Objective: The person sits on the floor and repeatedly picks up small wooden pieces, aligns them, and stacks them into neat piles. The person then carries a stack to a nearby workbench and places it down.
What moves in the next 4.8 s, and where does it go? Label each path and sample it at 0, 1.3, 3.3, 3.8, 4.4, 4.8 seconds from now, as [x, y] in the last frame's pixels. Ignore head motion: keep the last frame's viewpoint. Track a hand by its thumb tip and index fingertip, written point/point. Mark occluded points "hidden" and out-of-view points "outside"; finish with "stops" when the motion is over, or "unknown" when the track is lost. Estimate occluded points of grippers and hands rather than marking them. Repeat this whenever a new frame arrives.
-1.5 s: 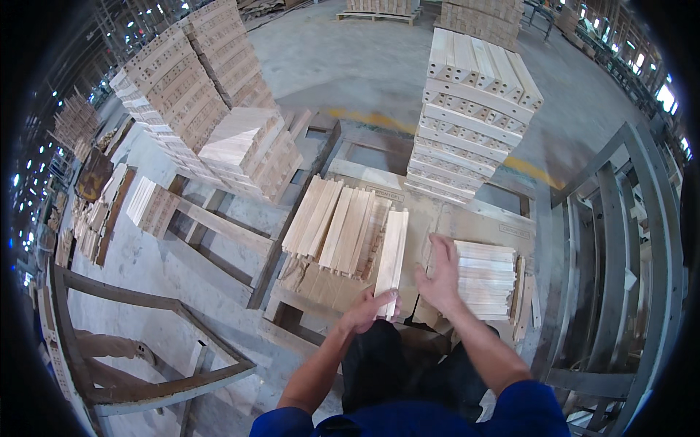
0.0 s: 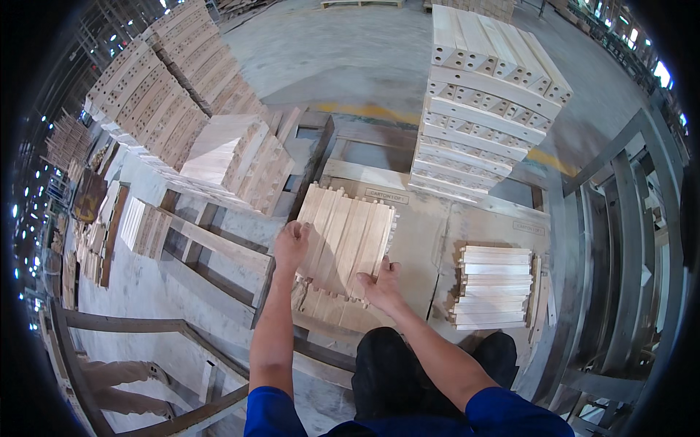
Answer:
left hand: [307, 223]/[299, 232] [294, 285]/[294, 280] [325, 288]/[317, 293] [281, 276]/[266, 276] [297, 232]/[291, 236] [353, 281]/[342, 263]
right hand: [358, 274]/[386, 256] [322, 181]/[327, 182] [348, 193]/[351, 198] [389, 186]/[398, 177] [363, 280]/[380, 259] [465, 337]/[474, 306]

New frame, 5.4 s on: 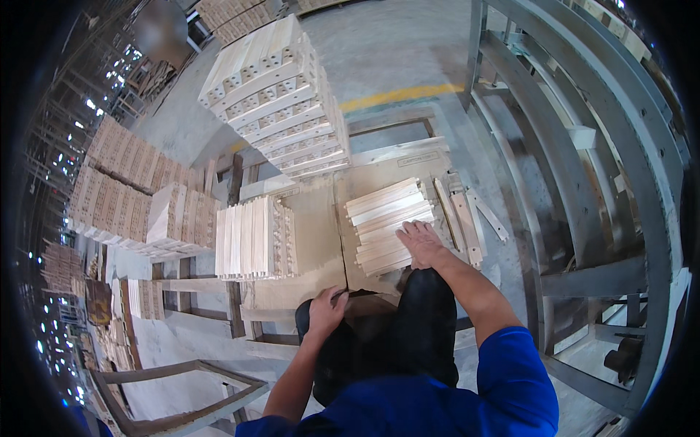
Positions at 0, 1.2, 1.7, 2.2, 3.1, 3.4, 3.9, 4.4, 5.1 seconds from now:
wide bunch of pale wooden slats: [395, 250] [399, 251] [399, 253] [397, 255] [399, 253] [398, 255] [392, 254] [238, 214] [234, 214]
left hand: [347, 294]/[340, 286] [366, 259]/[358, 246] [364, 258]/[358, 247] [361, 265]/[358, 256] [353, 280]/[345, 272] [373, 273]/[374, 272] [365, 281]/[377, 280] [219, 265]/[218, 262] [211, 211]/[219, 206]
right hand: [415, 266]/[399, 232] [421, 266]/[399, 234] [420, 265]/[402, 234] [419, 267]/[402, 236] [420, 268]/[398, 235] [418, 270]/[396, 235] [415, 270]/[393, 234] [272, 235]/[254, 196] [255, 199]/[268, 179]

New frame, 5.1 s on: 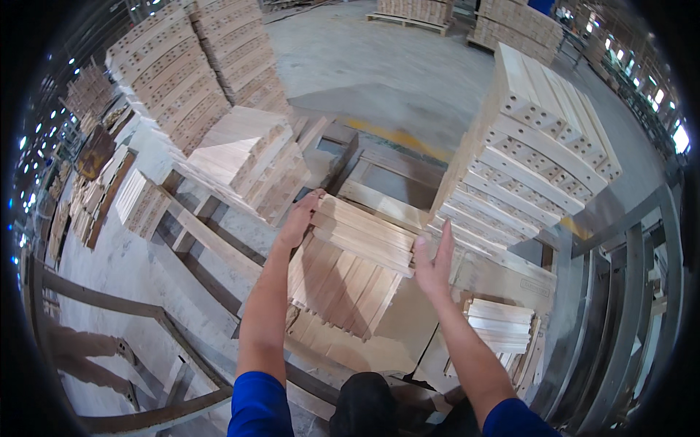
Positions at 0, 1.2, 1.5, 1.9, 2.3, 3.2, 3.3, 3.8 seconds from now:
bunch of pale wooden slats: [501, 335] [501, 335] [495, 335] [491, 342] [484, 345] [499, 357] [492, 356] [483, 352]
left hand: [322, 193]/[332, 192] [423, 303]/[424, 285] [466, 327]/[469, 311] [476, 315]/[479, 302] [440, 360]/[442, 348] [481, 359]/[477, 348] [490, 368]/[487, 362] [468, 357]/[468, 353]
right hand: [412, 242]/[431, 222] [491, 364]/[510, 332] [494, 354]/[505, 323] [490, 361]/[503, 327] [486, 366]/[495, 331] [506, 391]/[523, 367] [499, 391]/[515, 366] [501, 354]/[507, 336]

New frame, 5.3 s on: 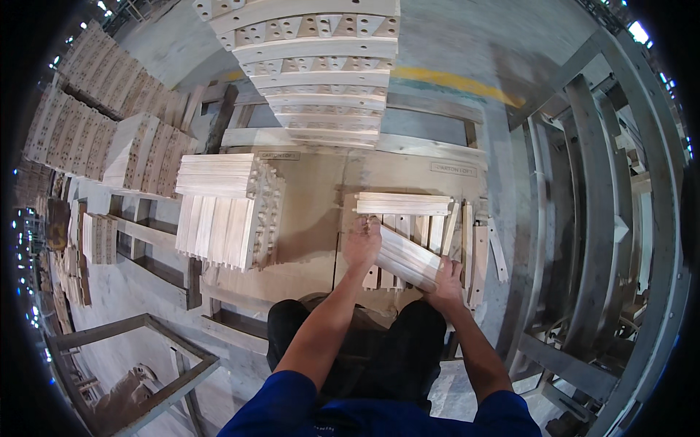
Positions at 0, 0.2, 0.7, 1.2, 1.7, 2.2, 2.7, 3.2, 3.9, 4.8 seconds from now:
bunch of pale wooden slats: [407, 258] [403, 262] [205, 227] [211, 213] stops
narrow bunch of pale wooden slats: [402, 203] [402, 203] [402, 203] [402, 203] [402, 203] [402, 203] [397, 208] [271, 263] [202, 267] [218, 246]
left hand: [375, 221]/[363, 219] [364, 223]/[355, 222] [160, 200]/[163, 204] [178, 192]/[180, 196] [168, 194]/[183, 187] [167, 196]/[178, 186] [179, 260]/[182, 244] [230, 285]/[229, 273] [218, 297]/[203, 282] [199, 234]/[203, 244]
right hand: [418, 288]/[443, 254] [424, 290]/[442, 256] [253, 253]/[244, 201] [241, 240]/[253, 192] [232, 228]/[275, 201] [237, 222]/[269, 193] [412, 223]/[410, 199] [300, 290]/[296, 263] [229, 296]/[197, 271] [289, 279]/[308, 252]

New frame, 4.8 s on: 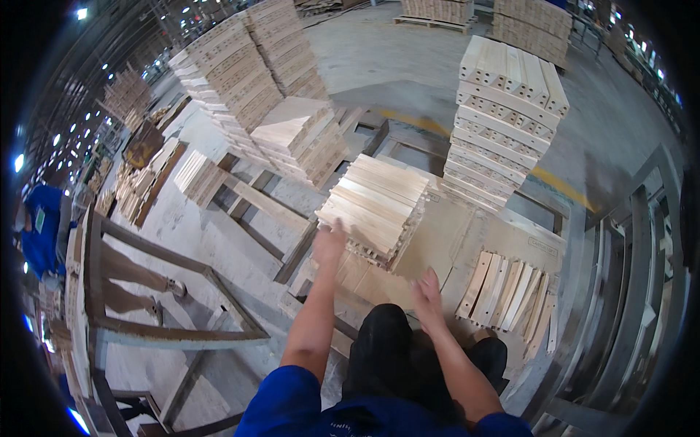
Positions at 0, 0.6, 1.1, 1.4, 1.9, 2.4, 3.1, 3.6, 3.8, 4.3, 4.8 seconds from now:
pair of pale wooden slats: [480, 287] [480, 287] [480, 287] [480, 287] [466, 282] [472, 280] [462, 278] [455, 279] stops
pale wooden slat with holes: [495, 292] [495, 292] [495, 292] [494, 281] [483, 288] [493, 286] [483, 284] [478, 282] stops
left hand: [339, 219]/[330, 230] [309, 189]/[316, 190] [321, 164]/[326, 165] [388, 235]/[391, 224] [460, 293]/[451, 290] [461, 280]/[460, 284] [451, 274]/[450, 279] [452, 277]/[449, 281] [457, 287]/[450, 283] [454, 286]/[447, 277] [463, 295]/[453, 283]
right hand: [411, 281]/[427, 268] [393, 224]/[412, 228] [402, 194]/[424, 195] [478, 297]/[498, 292] [456, 303]/[469, 301] [463, 295]/[467, 292] [456, 298]/[459, 294] [451, 300]/[456, 291] [453, 301]/[457, 293] [461, 296]/[466, 296] [465, 292]/[458, 290]

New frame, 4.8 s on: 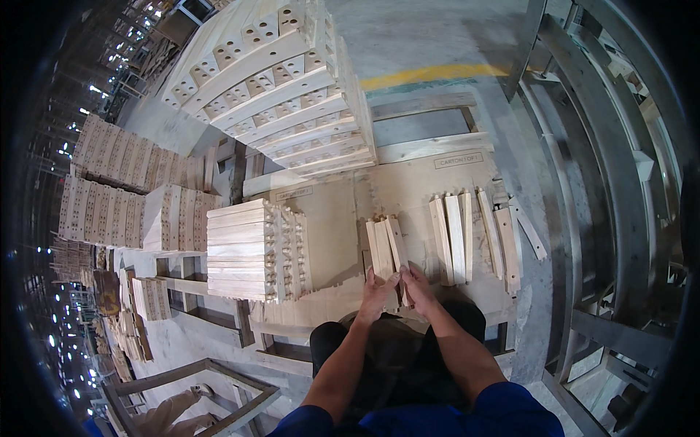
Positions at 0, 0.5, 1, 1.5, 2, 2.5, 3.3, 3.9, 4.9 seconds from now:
pair of pale wooden slats: [380, 253] [379, 253] [376, 256] [368, 257] [203, 242] [209, 249] stops
pale wooden slat with holes: [398, 251] [397, 250] [413, 246] [414, 243] [419, 241] [416, 247] [415, 246] [392, 256] [396, 259]
pale wooden slat with holes: [441, 240] [441, 240] [441, 240] [441, 240] [441, 240] [441, 240] [440, 232] [409, 252] [404, 252]
left hand: [397, 272]/[384, 262] [395, 276]/[382, 268] [387, 281]/[362, 269] [376, 286]/[355, 276] [216, 271]/[199, 265] [223, 267]/[201, 261] [426, 273]/[411, 267] [404, 281]/[397, 277] [401, 280]/[402, 272]
right hand: [401, 265]/[393, 265] [402, 270]/[405, 269] [413, 271]/[423, 261] [409, 271]/[423, 256] [413, 265]/[426, 252] [413, 273]/[426, 259] [441, 265]/[452, 244] [416, 279]/[423, 267] [404, 280]/[411, 263]

